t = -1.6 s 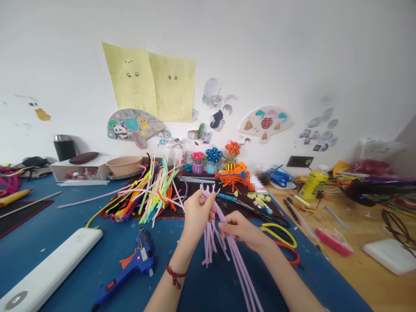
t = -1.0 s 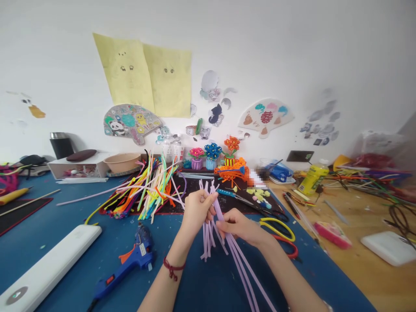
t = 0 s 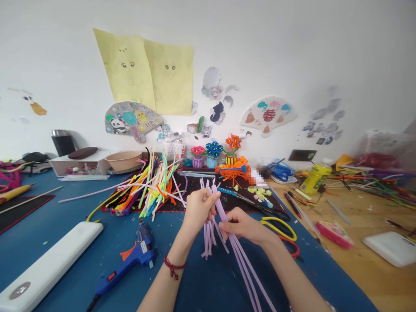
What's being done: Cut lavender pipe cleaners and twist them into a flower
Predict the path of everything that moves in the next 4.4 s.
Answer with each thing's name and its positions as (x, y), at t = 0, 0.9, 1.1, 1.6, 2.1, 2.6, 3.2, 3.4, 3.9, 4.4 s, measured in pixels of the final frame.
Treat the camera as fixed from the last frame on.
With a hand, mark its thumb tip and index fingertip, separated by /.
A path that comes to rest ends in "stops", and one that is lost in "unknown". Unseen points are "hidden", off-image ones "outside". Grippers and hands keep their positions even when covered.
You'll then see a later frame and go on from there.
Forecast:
bunch of long lavender pipe cleaners: (233, 240) (233, 240) (233, 241) (234, 240) (238, 238) (216, 206) (233, 186) (234, 190) (221, 197) (219, 195)
left hand: (219, 192)/(212, 206) (222, 195)/(215, 204) (226, 199)/(216, 211) (220, 194)/(218, 206) (215, 192)/(211, 201) (191, 180)/(188, 185) (205, 179)/(201, 171) (235, 195)/(229, 184) (230, 194)/(227, 204) (228, 193)/(224, 201)
right hand: (218, 225)/(225, 241) (218, 228)/(225, 242) (217, 228)/(225, 242) (217, 225)/(227, 240) (219, 222)/(227, 237) (223, 213)/(227, 227) (241, 198)/(241, 208) (243, 200)/(243, 211) (235, 204)/(230, 217) (232, 205)/(231, 218)

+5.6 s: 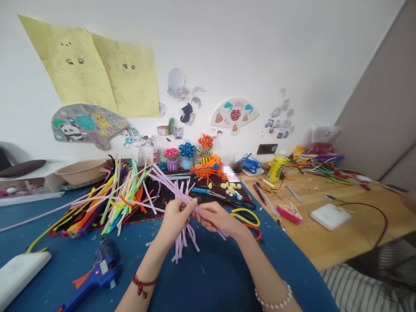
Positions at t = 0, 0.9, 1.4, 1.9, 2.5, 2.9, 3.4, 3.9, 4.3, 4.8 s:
bunch of long lavender pipe cleaners: (188, 202) (211, 186) (204, 191) (201, 192) (201, 194) (199, 193) (194, 195) stops
hot pink pipe cleaner: hidden hidden hidden hidden (152, 190) (177, 178) (186, 178) (183, 175) stops
left hand: (199, 199)/(197, 209) (155, 213)/(157, 215) (131, 213)/(135, 216) (134, 224)/(136, 220) (151, 214)/(147, 223) (184, 190)/(184, 193) (190, 195)/(191, 197) (188, 193)/(188, 196) stops
right hand: (198, 210)/(201, 222) (212, 191)/(211, 200) (207, 197)/(207, 206) (206, 199)/(205, 209) (204, 199)/(202, 209) (200, 199)/(199, 209) (196, 204)/(194, 215) stops

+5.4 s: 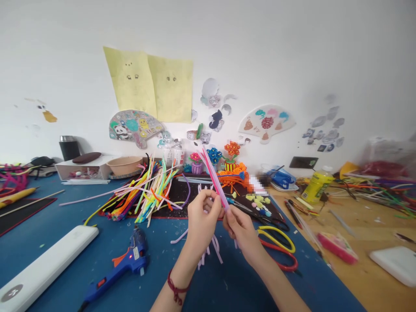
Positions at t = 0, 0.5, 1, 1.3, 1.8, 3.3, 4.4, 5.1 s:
bunch of long lavender pipe cleaners: (223, 198) (225, 200) (223, 197) (219, 205) (217, 203) (232, 196) (224, 198) (220, 206)
hot pink pipe cleaner: (215, 178) (218, 179) (219, 178) (209, 184) (209, 183) (208, 184) (218, 182) (209, 190)
left hand: (220, 198)/(219, 201) (223, 200)/(222, 203) (228, 199)/(223, 197) (243, 212)/(237, 207) (228, 198)/(221, 217) (231, 190)/(236, 198) (219, 191)/(219, 206) (214, 185)/(209, 194)
right hand: (227, 209)/(221, 222) (228, 207)/(226, 221) (228, 208)/(224, 219) (222, 212)/(227, 225) (225, 209)/(220, 224) (234, 204)/(231, 215) (227, 214)/(225, 227) (226, 217)/(223, 235)

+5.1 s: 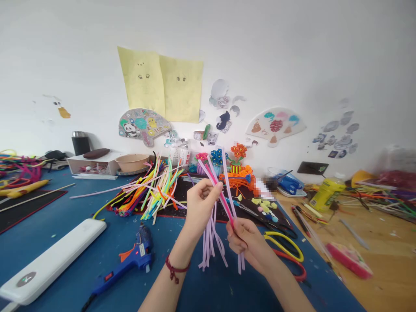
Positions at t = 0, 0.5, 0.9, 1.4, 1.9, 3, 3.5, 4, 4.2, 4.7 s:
left hand: (223, 186)/(217, 195) (217, 185)/(211, 195) (212, 181)/(209, 189) (216, 183)/(212, 192) (217, 182)/(214, 191) (218, 183)/(216, 190) (215, 180)/(212, 190) stops
right hand: (234, 219)/(230, 237) (230, 218)/(225, 233) (228, 220)/(223, 236) (228, 219)/(228, 240) (229, 219)/(228, 240) (229, 217)/(224, 236) (229, 217)/(222, 228) (226, 217)/(221, 228) (224, 220)/(223, 229) (230, 215)/(227, 227)

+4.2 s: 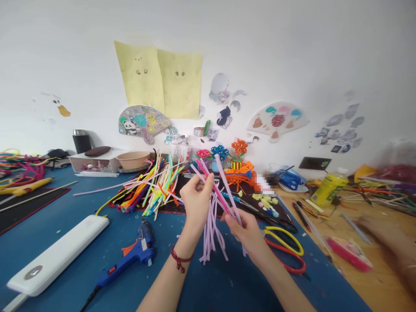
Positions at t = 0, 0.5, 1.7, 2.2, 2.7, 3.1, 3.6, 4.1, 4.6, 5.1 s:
bunch of long lavender pipe cleaners: (225, 203) (226, 201) (225, 203) (226, 202) (233, 199) (237, 196) (233, 198) (228, 199) (227, 202) (221, 200)
hot pink pipe cleaner: (214, 188) (216, 185) (211, 187) (214, 187) (168, 173) hidden hidden hidden hidden hidden
left hand: (214, 176)/(212, 184) (215, 175)/(211, 186) (211, 177)/(208, 184) (212, 176)/(208, 184) (162, 168)/(167, 176) (173, 171)/(172, 172) (235, 185)/(235, 189) (222, 181)/(223, 206) (234, 190)/(230, 181) (222, 180)/(218, 195)
right hand: (224, 215)/(223, 223) (230, 210)/(227, 222) (231, 210)/(226, 219) (233, 208)/(229, 218) (237, 206)/(233, 213) (243, 203)/(237, 208) (239, 204)/(233, 211) (235, 207)/(230, 213) (231, 210)/(227, 218) (232, 210)/(227, 221)

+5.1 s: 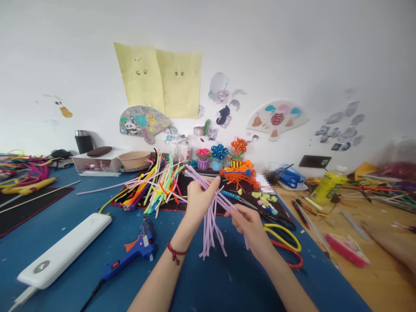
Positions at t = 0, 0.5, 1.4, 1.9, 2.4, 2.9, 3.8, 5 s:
left hand: (220, 179)/(217, 193) (225, 191)/(219, 195) (214, 180)/(209, 189) (210, 178)/(204, 187) (209, 178)/(202, 189) (213, 185)/(211, 185) (239, 200)/(235, 205) (212, 187)/(205, 195)
right hand: (230, 208)/(226, 218) (228, 209)/(226, 219) (228, 210)/(226, 222) (226, 211)/(226, 224) (229, 209)/(229, 223) (229, 210)/(228, 223) (225, 214)/(226, 228) (229, 210)/(228, 223)

